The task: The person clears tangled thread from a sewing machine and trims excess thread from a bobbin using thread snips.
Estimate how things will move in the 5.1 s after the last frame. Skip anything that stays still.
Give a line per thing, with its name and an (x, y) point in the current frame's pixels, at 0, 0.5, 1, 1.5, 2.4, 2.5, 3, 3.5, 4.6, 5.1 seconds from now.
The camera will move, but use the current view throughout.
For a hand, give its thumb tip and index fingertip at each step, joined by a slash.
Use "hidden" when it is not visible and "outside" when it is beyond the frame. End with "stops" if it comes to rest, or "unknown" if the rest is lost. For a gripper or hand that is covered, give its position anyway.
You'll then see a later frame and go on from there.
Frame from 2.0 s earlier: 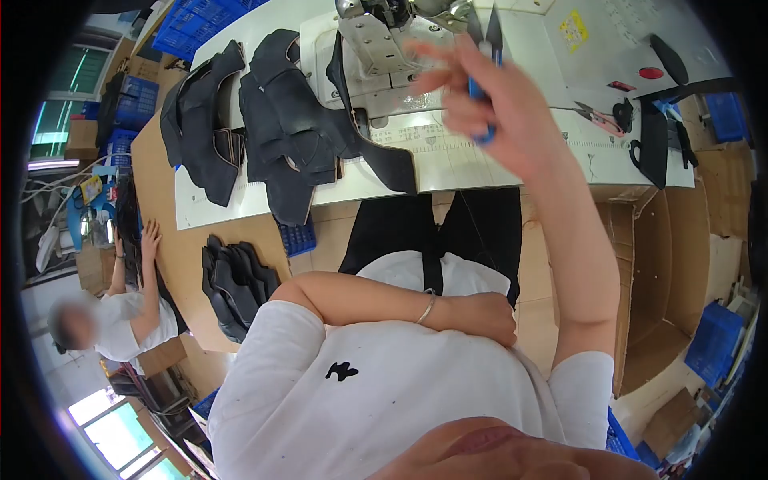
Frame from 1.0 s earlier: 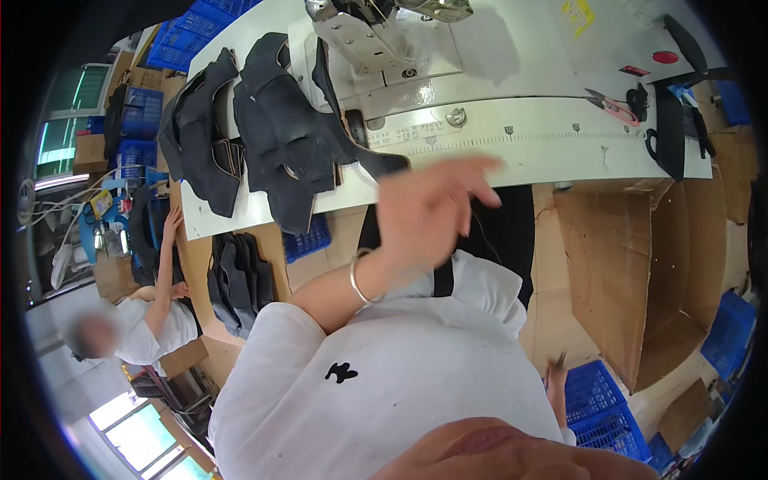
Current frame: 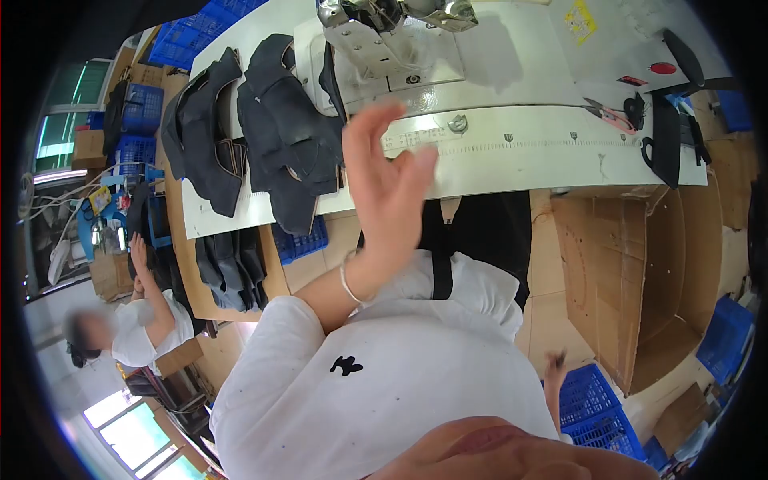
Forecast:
blue-handled thread snips: (558, 360) (567, 337) (513, 75) (565, 130) (621, 221) (614, 220) (581, 214) (554, 210) hidden (499, 83)
left hand: (414, 145)/(397, 105) (507, 239)/(522, 224) (498, 333)/(499, 326) (421, 115)/(426, 93) (501, 334)/(508, 332) (507, 328)/(522, 324) (418, 91)/(447, 75) (499, 332)/(504, 327) (494, 214)/(497, 179) (490, 339)/(489, 333)
right hand: (552, 354)/(550, 357) (556, 329)/(558, 338) (473, 68)/(439, 77) (538, 394)/(536, 398) (596, 226)/(566, 232) (616, 249)/(615, 262) (535, 423)/(531, 430) (534, 200)/(510, 195) (555, 374)/(560, 367) (467, 85)/(428, 92)

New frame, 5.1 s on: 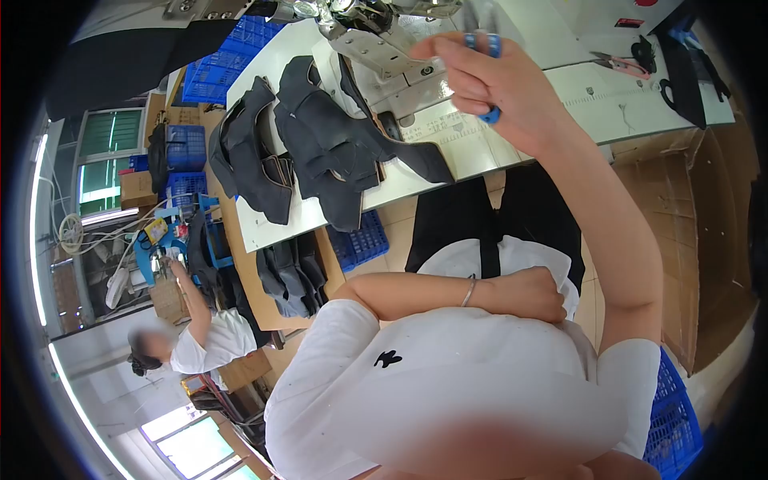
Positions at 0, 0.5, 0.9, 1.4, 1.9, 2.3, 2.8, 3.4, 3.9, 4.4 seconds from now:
blue-handled thread snips: (482, 48) (609, 380) (627, 324) (466, 53) (618, 361) (619, 344) (595, 232) (535, 158) (551, 196) (550, 199)
small metal bobbin: hidden hidden hidden hidden hidden hidden (411, 88) (451, 133) (480, 171) (502, 175)
thin strand of thread: (533, 206) (535, 198) (558, 200) (550, 201) (544, 202) hidden hidden hidden (496, 176) hidden
left hand: (544, 316)/(543, 310) (390, 67)/(409, 43) (551, 255)/(576, 252) (551, 325)/(557, 323) (412, 89)/(434, 67) (342, 64)/(367, 38) (378, 71)/(410, 75) (443, 168)/(445, 130) (476, 181)/(485, 157) (488, 176)/(501, 161)
right hand: (452, 57)/(425, 72) (602, 378)/(601, 385) (617, 321)/(614, 326) (439, 53)/(414, 78) (615, 352)/(611, 358) (612, 333)/(605, 336) (571, 224)/(558, 237) (493, 167)/(486, 181) (525, 198)/(515, 195) (548, 203)/(552, 180)

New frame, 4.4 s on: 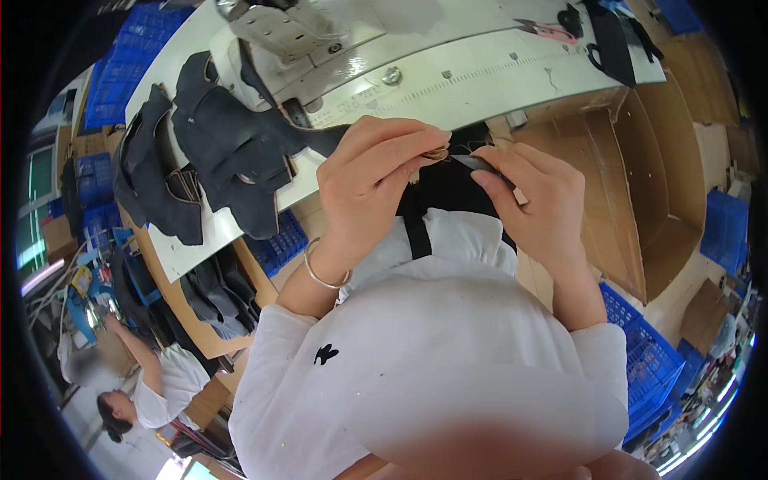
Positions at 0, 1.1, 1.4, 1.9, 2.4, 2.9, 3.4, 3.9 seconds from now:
blue-handled thread snips: (490, 169) (607, 196) (559, 223) (556, 197) (533, 177) (516, 273) (540, 334) (541, 345)
small metal bobbin: (437, 151) (513, 137) (515, 153) (521, 162) (485, 158) (479, 270) (512, 334) (504, 355)
left hand: (418, 153)/(434, 135) (503, 144)/(510, 116) (509, 160)/(517, 139) (518, 174)/(521, 144) (488, 179)/(477, 134) (486, 278)/(471, 249) (511, 333)/(509, 313) (499, 358)/(500, 329)
right hand: (487, 174)/(490, 150) (602, 194)/(601, 192) (562, 225)/(565, 224) (546, 206)/(565, 167) (540, 196)/(553, 163) (528, 277)/(530, 267) (547, 335)/(549, 332) (544, 340)/(547, 348)

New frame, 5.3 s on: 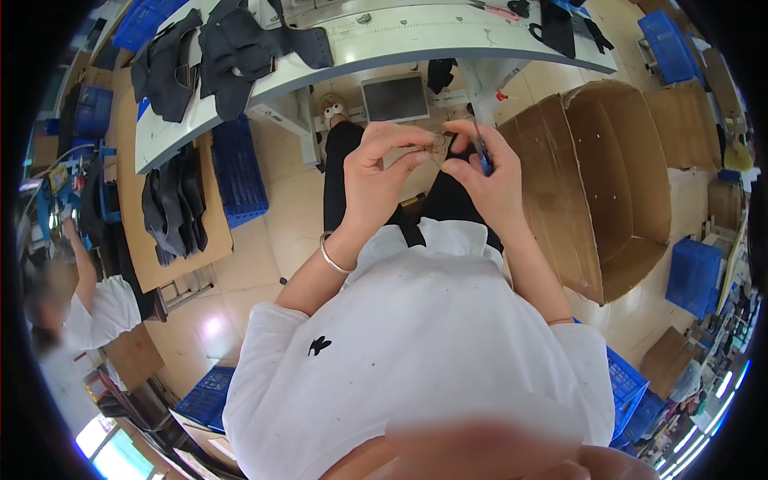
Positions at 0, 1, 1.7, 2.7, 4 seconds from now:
blue-handled thread snips: (482, 154) (494, 147) (548, 138) (528, 132) (498, 107)
small metal bobbin: (437, 148) (458, 130) (452, 121) (458, 118) (471, 102)
left hand: (424, 159)/(427, 141) (458, 135)/(460, 115) (443, 121)/(450, 106) (450, 130)/(449, 98) (454, 112)/(461, 69)
right hand: (447, 164)/(453, 128) (471, 145)/(479, 124) (526, 124)/(524, 126) (497, 120)/(492, 126) (470, 116)/(461, 103)

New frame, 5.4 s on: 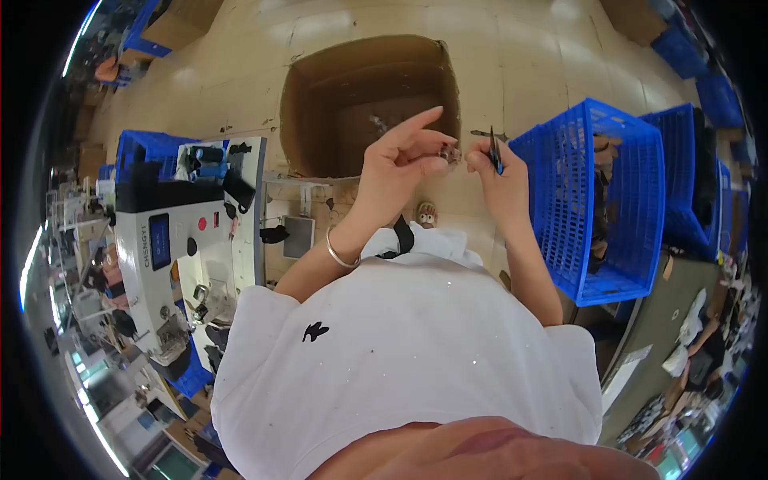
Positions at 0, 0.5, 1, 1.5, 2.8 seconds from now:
blue-handled thread snips: (496, 155) (262, 139) (190, 217) (144, 189) (194, 174)
small metal bobbin: (450, 155) (241, 166) (212, 235) hidden hidden
thin strand of thread: hidden (248, 166) (213, 192) (189, 213) hidden
left hand: (443, 165)/(440, 115) (243, 175)/(227, 156) (202, 235)/(213, 227) (213, 228)/(229, 236) (235, 244)/(235, 241)
right hand: (469, 155)/(470, 161) (249, 152)/(258, 163) (189, 227)/(194, 228) (147, 194)/(153, 197) (191, 184)/(195, 187)

